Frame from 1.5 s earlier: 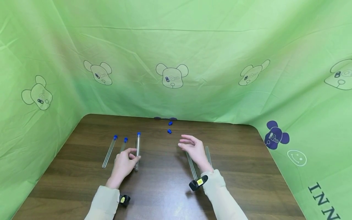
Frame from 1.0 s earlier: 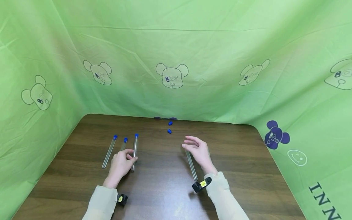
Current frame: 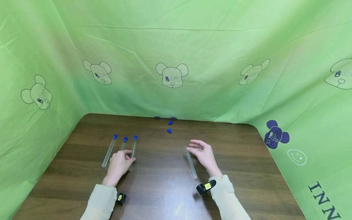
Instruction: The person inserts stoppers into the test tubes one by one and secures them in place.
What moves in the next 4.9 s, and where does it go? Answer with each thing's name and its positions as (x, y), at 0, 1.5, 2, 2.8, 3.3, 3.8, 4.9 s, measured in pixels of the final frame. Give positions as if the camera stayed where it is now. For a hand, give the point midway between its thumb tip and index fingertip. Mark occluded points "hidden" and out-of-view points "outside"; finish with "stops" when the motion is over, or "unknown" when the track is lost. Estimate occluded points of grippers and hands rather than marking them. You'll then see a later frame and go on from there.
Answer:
left hand: (143, 155) (142, 154) (145, 147) (161, 137) (171, 137) (175, 133) (179, 131)
right hand: (198, 145) (200, 149) (200, 149) (200, 151) (200, 153) (198, 155) (197, 156)

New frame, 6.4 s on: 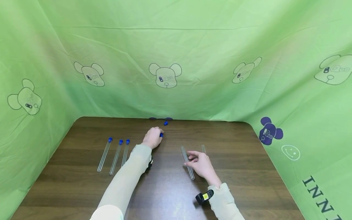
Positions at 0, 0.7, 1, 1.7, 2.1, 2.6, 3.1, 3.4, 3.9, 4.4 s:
clear test tube: (188, 163) (187, 162) (188, 162) (188, 161) (188, 159) (186, 157) (184, 156) (182, 157) (180, 157) (179, 158)
small blue stopper: (162, 134) (162, 135) (164, 135) (164, 132) (164, 134) (164, 134) (164, 136) (165, 135) (167, 134) (170, 133)
left hand: (172, 135) (173, 136) (175, 135) (175, 132) (175, 134) (175, 134) (175, 135) (176, 134) (178, 133) (181, 132)
right hand: (195, 158) (195, 161) (195, 161) (197, 159) (196, 158) (194, 155) (192, 154) (190, 155) (188, 155) (187, 157)

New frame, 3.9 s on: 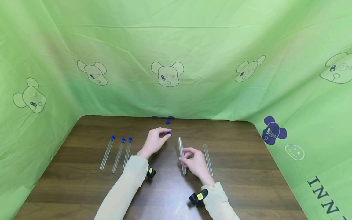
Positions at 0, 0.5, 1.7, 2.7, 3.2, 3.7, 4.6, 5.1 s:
clear test tube: (182, 156) (181, 157) (178, 156) (178, 157) (178, 156) (177, 155) (174, 152) (173, 153)
left hand: (180, 132) (183, 131) (185, 132) (185, 134) (187, 136) (186, 135) stops
right hand: (190, 154) (189, 155) (186, 154) (185, 155) (186, 155) (185, 154) (182, 157) (182, 158)

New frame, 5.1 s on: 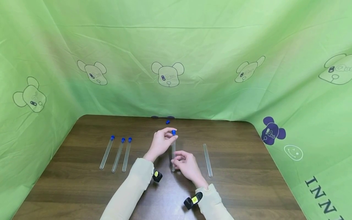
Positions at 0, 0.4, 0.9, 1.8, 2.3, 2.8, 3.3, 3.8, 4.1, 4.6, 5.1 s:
clear test tube: (173, 153) (173, 153) (174, 152) (173, 153) (172, 151) (172, 150) (170, 149) (163, 150) (157, 150) (148, 151) (141, 154)
small blue stopper: (174, 133) (173, 133) (174, 132) (173, 134) (172, 132) (171, 131) (168, 129) (162, 131) (157, 131) (148, 133) (141, 138)
left hand: (186, 133) (186, 133) (187, 134) (185, 135) (185, 133) (184, 132) (180, 132) (174, 133) (169, 133) (159, 135) (153, 139)
right hand: (182, 158) (182, 158) (182, 156) (181, 157) (180, 156) (180, 154) (178, 153) (171, 155) (167, 155) (156, 155) (149, 157)

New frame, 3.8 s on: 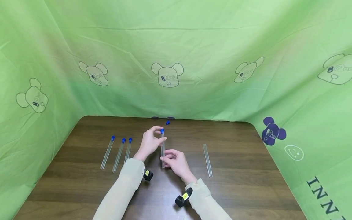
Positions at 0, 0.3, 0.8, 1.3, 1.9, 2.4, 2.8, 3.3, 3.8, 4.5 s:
clear test tube: (163, 150) (157, 150) (148, 151) (141, 154) stops
small blue stopper: (162, 131) (157, 131) (147, 133) (141, 138) (141, 140) (141, 139) (140, 139) hidden hidden hidden
left hand: (174, 133) (169, 133) (159, 135) (153, 139) (152, 141) (151, 140) (151, 139) (154, 135) (157, 131) (162, 129)
right hand: (171, 155) (167, 155) (156, 155) (149, 157) (148, 159) (156, 151) (163, 146) (172, 141) (180, 139) (188, 137)

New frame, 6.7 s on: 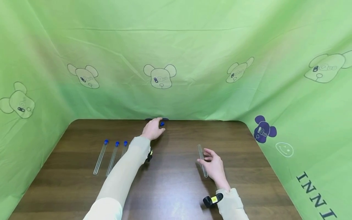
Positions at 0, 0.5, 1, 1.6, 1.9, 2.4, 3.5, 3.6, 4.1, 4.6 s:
small blue stopper: (162, 124) hidden hidden (171, 131) stops
left hand: (173, 123) (176, 125) (175, 128) (181, 130) (183, 134) stops

